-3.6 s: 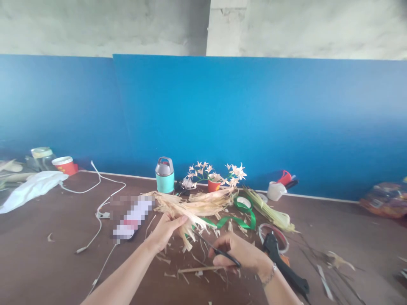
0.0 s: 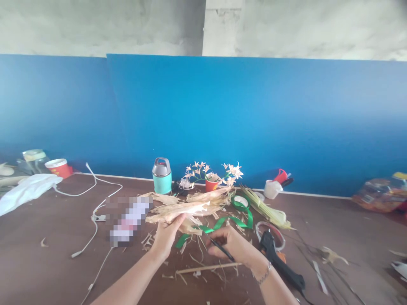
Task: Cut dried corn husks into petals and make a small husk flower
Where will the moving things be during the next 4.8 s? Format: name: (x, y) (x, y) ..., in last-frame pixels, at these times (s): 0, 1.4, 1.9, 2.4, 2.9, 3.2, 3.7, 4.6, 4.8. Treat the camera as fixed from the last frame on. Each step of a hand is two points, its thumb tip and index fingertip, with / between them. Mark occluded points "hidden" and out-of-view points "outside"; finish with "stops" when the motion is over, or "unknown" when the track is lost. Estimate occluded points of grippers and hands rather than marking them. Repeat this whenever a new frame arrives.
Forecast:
dried corn husk piece: (181, 213) (184, 217) (185, 219) (185, 220) (178, 210) (179, 211) (180, 211) (182, 215) (182, 215)
left hand: (184, 213)/(185, 205) (189, 219)/(190, 219) (191, 220)/(192, 217) (193, 221)/(195, 220) (182, 212)/(182, 208) (187, 216)/(187, 218) (187, 219)/(183, 216) (188, 224)/(183, 220) (188, 225)/(182, 219)
right hand: (210, 253)/(208, 252) (206, 245)/(204, 242) (208, 245)/(205, 246) (208, 245)/(207, 247) (213, 250)/(212, 249) (212, 252)/(211, 252) (214, 254)/(212, 253) (213, 256)/(211, 257) (214, 257)/(212, 258)

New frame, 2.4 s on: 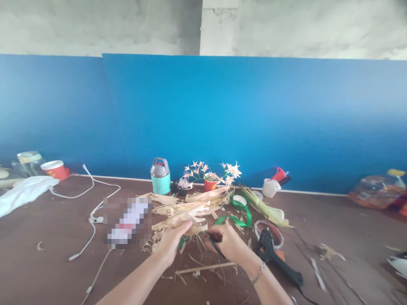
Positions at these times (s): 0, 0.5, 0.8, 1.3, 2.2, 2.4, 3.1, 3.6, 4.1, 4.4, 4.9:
black-handled scissors: (214, 242) (221, 242) (220, 245) (220, 246) (220, 249) (220, 249) (221, 251) (220, 227) (213, 226) stops
dried corn husk piece: (184, 220) (176, 210) (177, 211) (178, 212) (180, 215) (181, 215) (181, 217) (178, 211) (183, 219) stops
left hand: (191, 221)/(194, 220) (181, 213)/(180, 208) (186, 216)/(186, 218) (185, 219)/(182, 216) (187, 224)/(182, 220) (187, 225)/(181, 219) (189, 227)/(189, 220) (184, 214)/(183, 216) (194, 223)/(197, 218) (195, 224)/(195, 214) (191, 220)/(190, 211)
right hand: (207, 245)/(206, 247) (212, 249)/(211, 248) (211, 252)/(210, 251) (213, 253)/(211, 252) (213, 256)/(210, 257) (213, 257)/(211, 258) (217, 257)/(215, 261) (212, 237)/(212, 233) (201, 228)/(205, 222) stops

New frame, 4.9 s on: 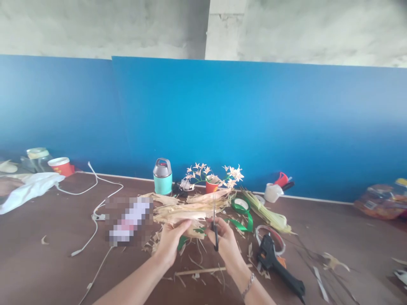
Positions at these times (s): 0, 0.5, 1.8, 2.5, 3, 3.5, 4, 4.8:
black-handled scissors: (215, 227) (213, 246) (213, 248) (223, 247) (222, 221) (222, 223) (225, 223) (207, 238)
dried corn husk piece: (184, 218) (171, 207) (178, 213) (176, 210) (184, 216) (190, 221) (186, 219) (180, 218)
left hand: (191, 221)/(191, 213) (176, 208)/(173, 203) (185, 214)/(182, 212) (179, 210)/(178, 210) (185, 223)/(185, 217) (192, 222)/(192, 218) (191, 219)/(191, 214) (183, 212)/(185, 211)
right hand: (203, 231)/(207, 224) (204, 250)/(203, 246) (202, 251)/(201, 251) (218, 253)/(223, 259) (217, 219)/(214, 222) (210, 225)/(215, 217) (214, 221)/(217, 215) (198, 237)/(198, 240)

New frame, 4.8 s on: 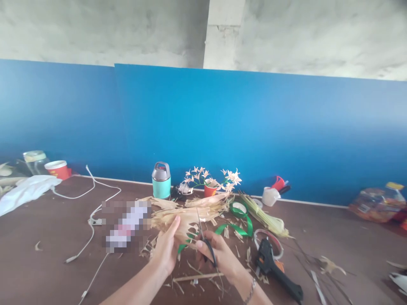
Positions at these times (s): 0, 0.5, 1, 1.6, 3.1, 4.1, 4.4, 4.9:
black-handled scissors: (205, 242) (207, 238) (206, 237) (207, 245) (221, 229) (203, 250) (202, 249) (201, 246)
dried corn husk piece: (179, 222) (181, 223) (180, 223) (187, 231) (193, 227) (171, 219) (173, 221) (175, 222)
left hand: (182, 216)/(184, 215) (185, 220)/(190, 219) (184, 220)/(188, 218) (187, 228)/(196, 224) (198, 237)/(198, 230) (180, 217)/(178, 215) (183, 219)/(182, 218) (184, 219)/(183, 221)
right hand: (196, 241)/(196, 244) (197, 238)/(199, 240) (195, 237)/(201, 239) (204, 232)/(195, 247) (208, 232)/(214, 224) (190, 256)/(192, 251) (191, 253)/(191, 252) (191, 250)/(193, 252)

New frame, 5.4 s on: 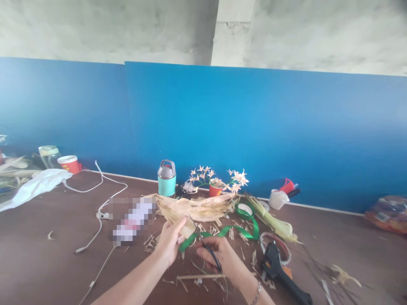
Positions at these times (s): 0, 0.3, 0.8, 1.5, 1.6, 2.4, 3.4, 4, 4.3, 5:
black-handled scissors: (207, 247) (209, 248) (209, 248) (208, 248) (208, 248) (212, 254) stops
left hand: (188, 216)/(184, 222) (187, 214)/(185, 221) (189, 215)/(188, 219) (187, 214)/(185, 221) (187, 214)/(186, 221) (189, 220)/(188, 217) stops
right hand: (195, 250)/(197, 252) (195, 251)/(198, 253) (196, 251)/(199, 253) (198, 254)/(200, 255) (198, 254)/(200, 256) (206, 262)/(205, 262) (205, 267)/(204, 265) (206, 266)/(204, 266) (205, 265)/(204, 264) (201, 262)/(202, 261)

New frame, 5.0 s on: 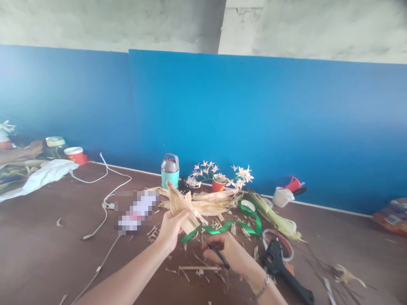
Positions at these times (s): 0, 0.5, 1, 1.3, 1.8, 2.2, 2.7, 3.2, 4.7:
dried corn husk piece: (182, 208) (179, 207) (178, 208) (180, 208) (181, 208) (182, 208) (182, 209) (182, 208) (175, 203)
left hand: (192, 210)/(191, 210) (189, 209)/(189, 210) (188, 209)/(187, 210) (190, 210)/(188, 212) (190, 209)/(189, 209) (191, 210)/(191, 211) (192, 210)/(192, 211) (191, 210)/(191, 211) (185, 206)/(184, 205)

